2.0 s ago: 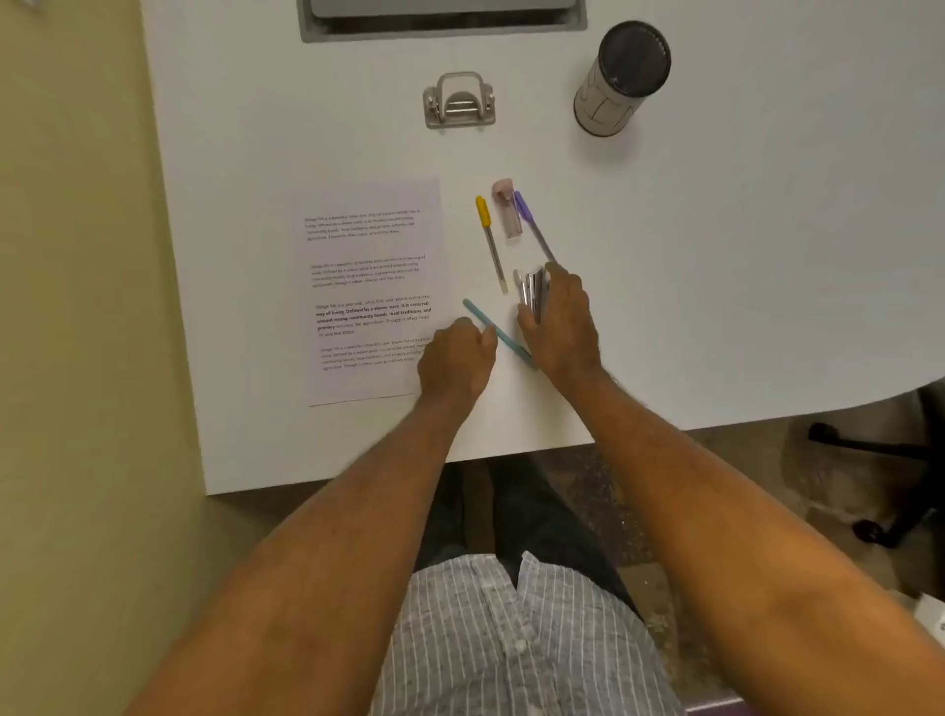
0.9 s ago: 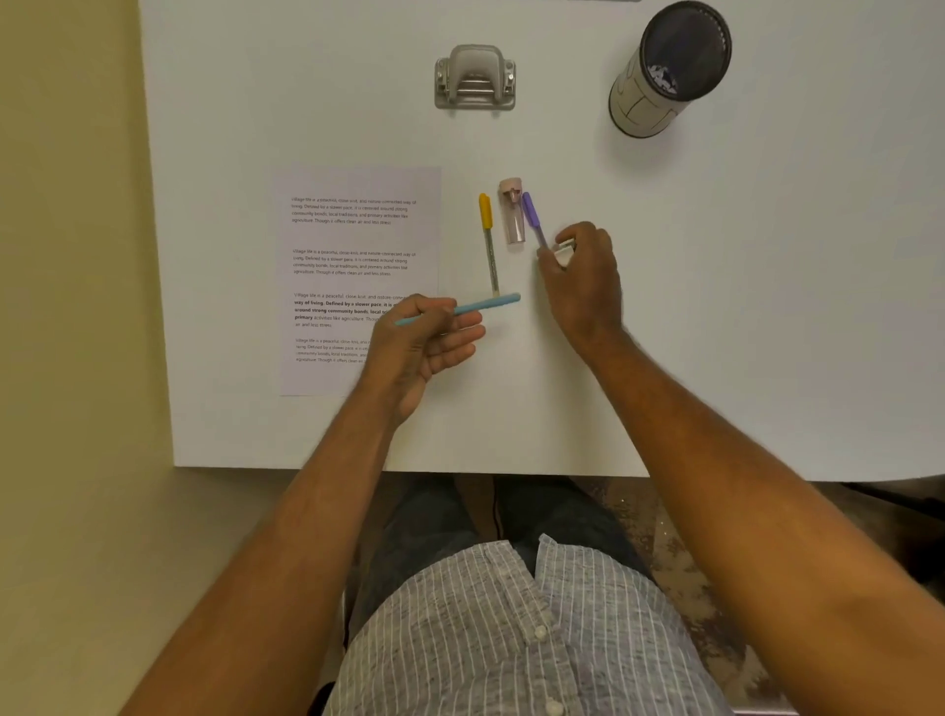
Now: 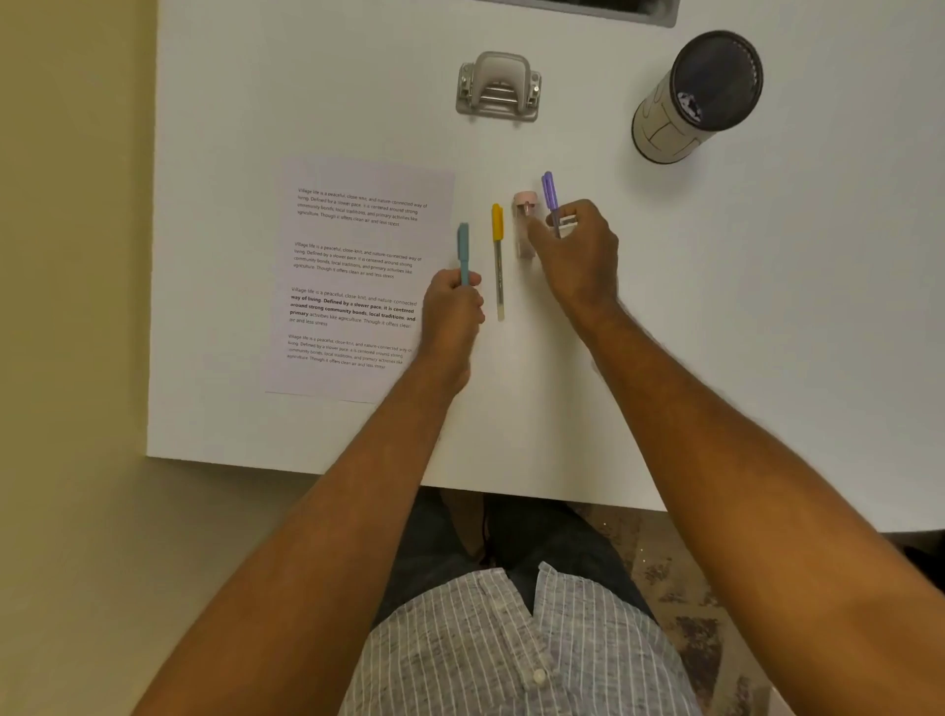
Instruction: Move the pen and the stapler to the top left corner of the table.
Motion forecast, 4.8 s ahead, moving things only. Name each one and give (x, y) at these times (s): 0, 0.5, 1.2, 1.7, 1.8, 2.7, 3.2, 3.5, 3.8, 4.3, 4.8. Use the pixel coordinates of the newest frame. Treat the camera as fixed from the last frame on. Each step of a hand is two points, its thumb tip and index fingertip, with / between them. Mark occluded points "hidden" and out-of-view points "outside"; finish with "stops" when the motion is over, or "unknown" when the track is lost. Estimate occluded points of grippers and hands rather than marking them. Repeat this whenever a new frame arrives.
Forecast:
light blue pen: (464, 275) (488, 253) (286, 183) (198, 166) (198, 161) (188, 144) (185, 127) (186, 125) (188, 124) (184, 128) (193, 159)
yellow-capped pen: (499, 261) (504, 246) (297, 163) (203, 140) (202, 135) (195, 126) (196, 124) (197, 126) (199, 125) (194, 123) (198, 130)
purple-capped pen: (555, 220) (548, 216) (377, 147) (238, 132) (240, 131) (218, 125) (238, 108) (236, 117) (222, 119) (223, 136) (223, 136)
pink stapler: (524, 221) (530, 214) (360, 152) (218, 139) (219, 135) (203, 135) (210, 141) stops
white and silver stapler: (569, 226) (561, 224) (402, 189) (262, 161) (263, 158) (263, 172) (246, 135) (245, 139) (244, 134) (240, 133) (237, 137)
left hand: (468, 294)/(478, 281) (496, 260)/(485, 266) (290, 201)/(303, 178) (212, 177)/(220, 158) (214, 170)/(222, 154) (204, 138)/(190, 134) (229, 179)/(187, 135) (225, 178)/(181, 131) (229, 181)/(184, 132) (232, 190)/(186, 140) (309, 272)/(270, 226)
right hand: (534, 211)/(553, 217) (523, 213)/(547, 223) (353, 145)/(366, 165) (211, 126)/(230, 152) (212, 124)/(230, 151) (207, 137)/(233, 129) (212, 99)/(252, 89) (219, 110)/(255, 90) (206, 114)/(243, 86) (216, 126)/(252, 74) (347, 178)/(354, 149)

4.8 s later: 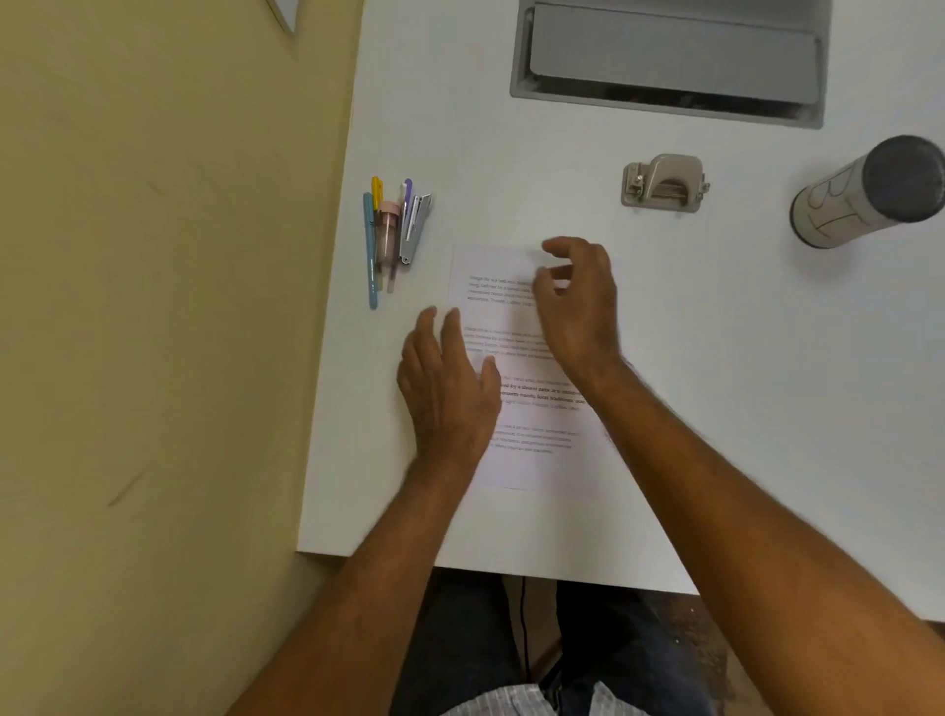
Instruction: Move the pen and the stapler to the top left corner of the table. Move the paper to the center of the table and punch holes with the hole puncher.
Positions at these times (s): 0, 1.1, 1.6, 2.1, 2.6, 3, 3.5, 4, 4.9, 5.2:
printed paper sheets: (524, 365) (522, 366) (522, 367) (525, 368) (546, 359) (601, 338) (651, 332) (650, 342) (667, 313) (670, 302)
left hand: (490, 358)/(452, 313) (536, 387)/(477, 337) (541, 387)/(477, 336) (542, 389)/(477, 336) (520, 376)/(466, 333) (515, 364)/(444, 341) (551, 384)/(554, 369) (546, 365)/(559, 354) (556, 285)/(558, 289) (618, 186)/(599, 166)
right hand: (542, 267)/(547, 241) (590, 289)/(630, 282) (580, 300)/(601, 304) (590, 329)/(603, 330) (609, 343)/(610, 347) (674, 360)/(685, 372) (704, 382)/(707, 384) (744, 386)/(743, 372) (662, 375)/(665, 367) (667, 363)/(672, 354)

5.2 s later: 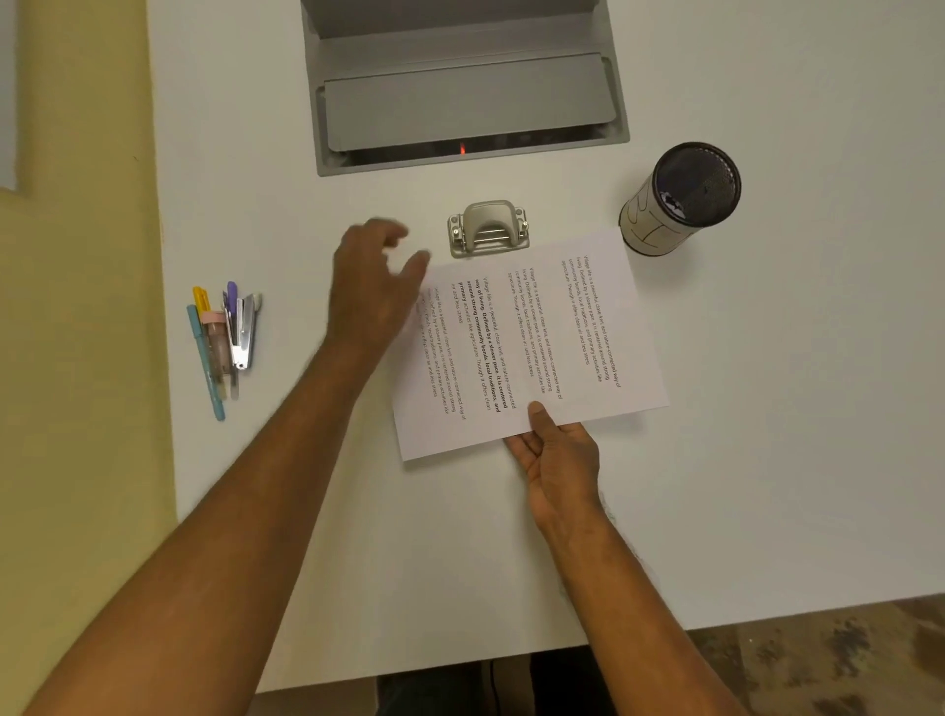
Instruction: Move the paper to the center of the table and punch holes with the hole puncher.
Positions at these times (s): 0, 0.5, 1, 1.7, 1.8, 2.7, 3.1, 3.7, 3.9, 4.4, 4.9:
printed paper sheets: (521, 345) (520, 340) (515, 332) (512, 315) stops
left hand: (422, 252)/(404, 234) (486, 205)/(481, 201) (485, 203)/(483, 202) (485, 204)/(482, 205) (485, 204)/(482, 204) (493, 197)/(484, 209) (494, 197)/(483, 211) (494, 197)/(480, 210) (495, 197)/(479, 205) (495, 198)/(477, 212) (493, 197)/(479, 216)
right hand: (530, 409)/(535, 397) (525, 406)/(529, 395) (516, 397)/(521, 391) (510, 378)/(516, 376) stops

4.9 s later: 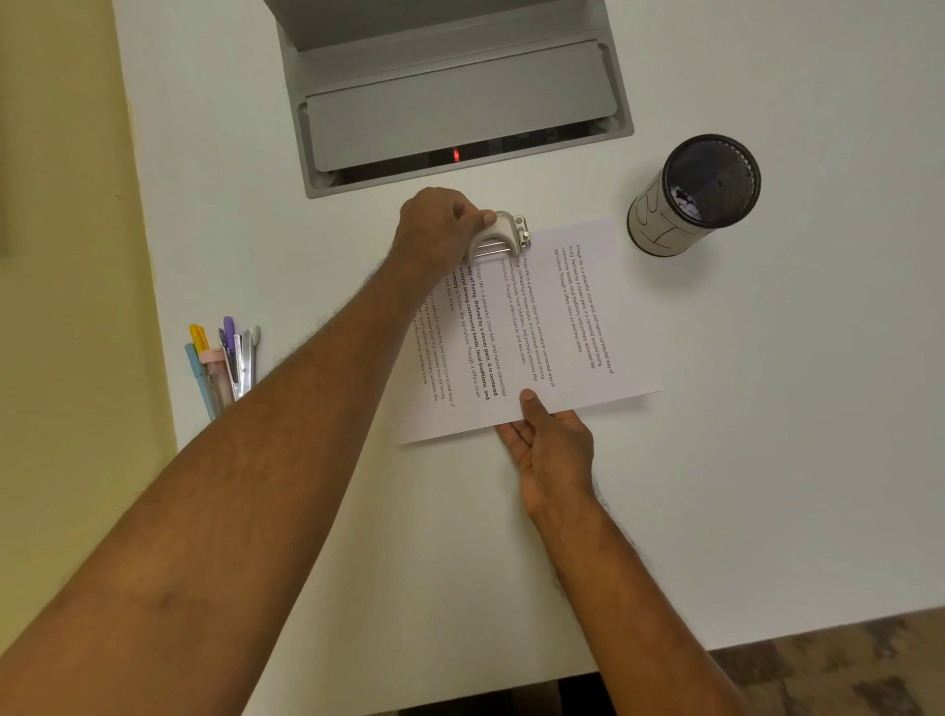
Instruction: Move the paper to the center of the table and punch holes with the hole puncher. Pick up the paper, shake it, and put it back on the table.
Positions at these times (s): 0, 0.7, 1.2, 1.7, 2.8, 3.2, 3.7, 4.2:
printed paper sheets: (520, 331) (522, 355) (524, 382) (495, 410) (564, 393) (586, 394) (592, 377) (578, 378)
left hand: (492, 209)/(478, 228) (488, 208)/(477, 232) (419, 227)/(419, 233) (398, 342)/(402, 351) (454, 454)/(450, 413) (458, 447)/(457, 414) (460, 432)/(459, 390) (468, 426)/(461, 384)
right hand: (519, 398)/(523, 394) (524, 423)/(528, 416) (535, 454)/(537, 439) (559, 443)/(549, 426) (648, 403)/(669, 351) (680, 397)/(702, 353) (678, 401)/(692, 345) (673, 388)/(681, 334)

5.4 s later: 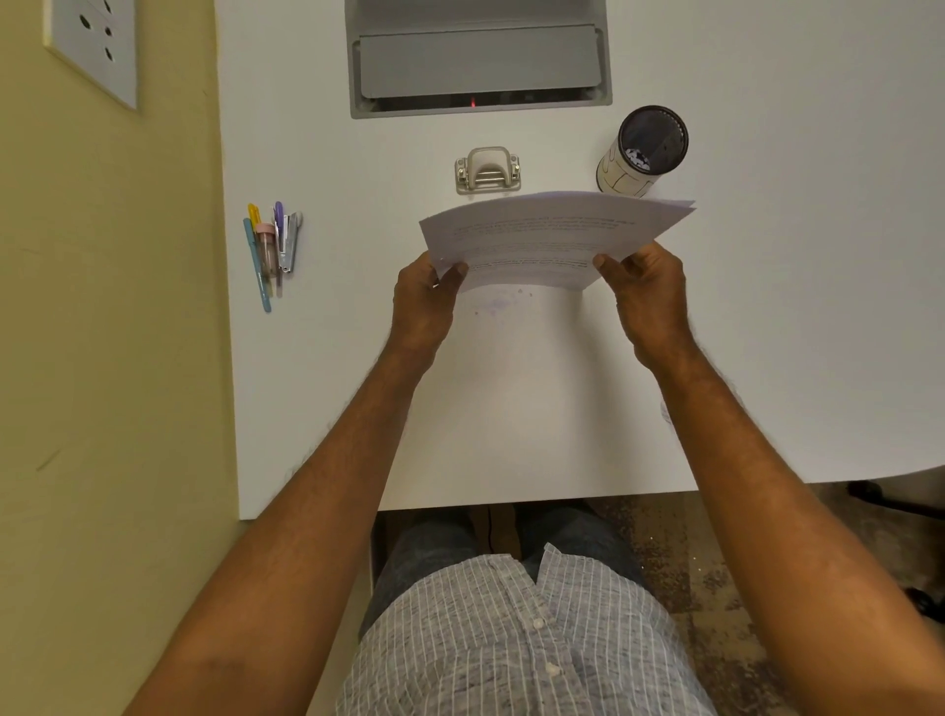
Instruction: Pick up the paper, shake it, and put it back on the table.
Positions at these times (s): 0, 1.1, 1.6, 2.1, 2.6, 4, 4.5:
printed paper sheets: (539, 239) (559, 239) (558, 238) (551, 231) (504, 262) (373, 370) (367, 370)
left hand: (460, 266)/(461, 242) (466, 251)/(469, 230) (469, 256)/(475, 236) (466, 252)/(471, 236) (405, 271)/(417, 269) (302, 367)/(309, 365) (299, 367)/(295, 365)
right hand: (600, 261)/(606, 231) (625, 259)/(634, 227) (621, 255)/(630, 226) (619, 253)/(626, 224) (576, 266)/(580, 248) (437, 374)/(443, 355) (438, 372)/(440, 351)

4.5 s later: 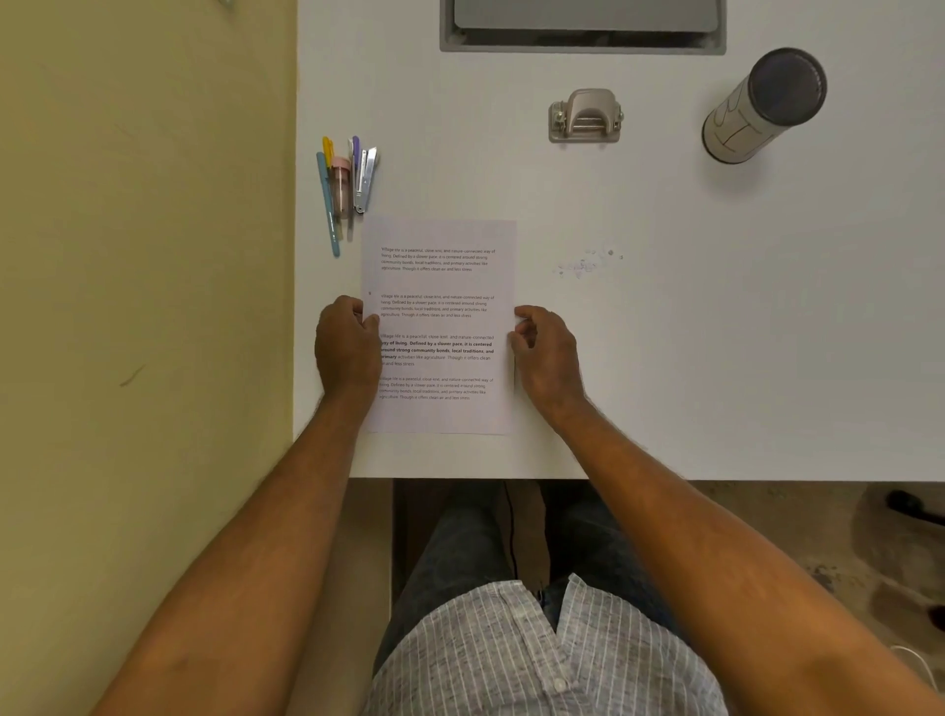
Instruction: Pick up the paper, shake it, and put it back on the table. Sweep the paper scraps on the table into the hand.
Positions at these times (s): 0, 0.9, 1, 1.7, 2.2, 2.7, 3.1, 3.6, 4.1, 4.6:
tiny paper scraps: (586, 264) (586, 264) (586, 264) (572, 269) hidden hidden hidden hidden hidden (577, 400)
left hand: (368, 317)/(364, 315) (568, 369)/(550, 337) (602, 371)/(583, 337) (595, 381)/(571, 341) (585, 428)/(564, 388) (582, 434)/(562, 394) (575, 447)/(554, 408) (576, 456)/(557, 418) (574, 452)/(558, 419) (540, 487)/(547, 471)
right hand: (519, 333)/(520, 311) (653, 327)/(661, 297) (670, 319)/(686, 281) (584, 272)/(582, 221) (601, 375)/(573, 343) (582, 353)/(567, 310) (592, 351)/(580, 311) (589, 401)/(567, 363) (587, 392)/(569, 353) (606, 380)/(583, 348)

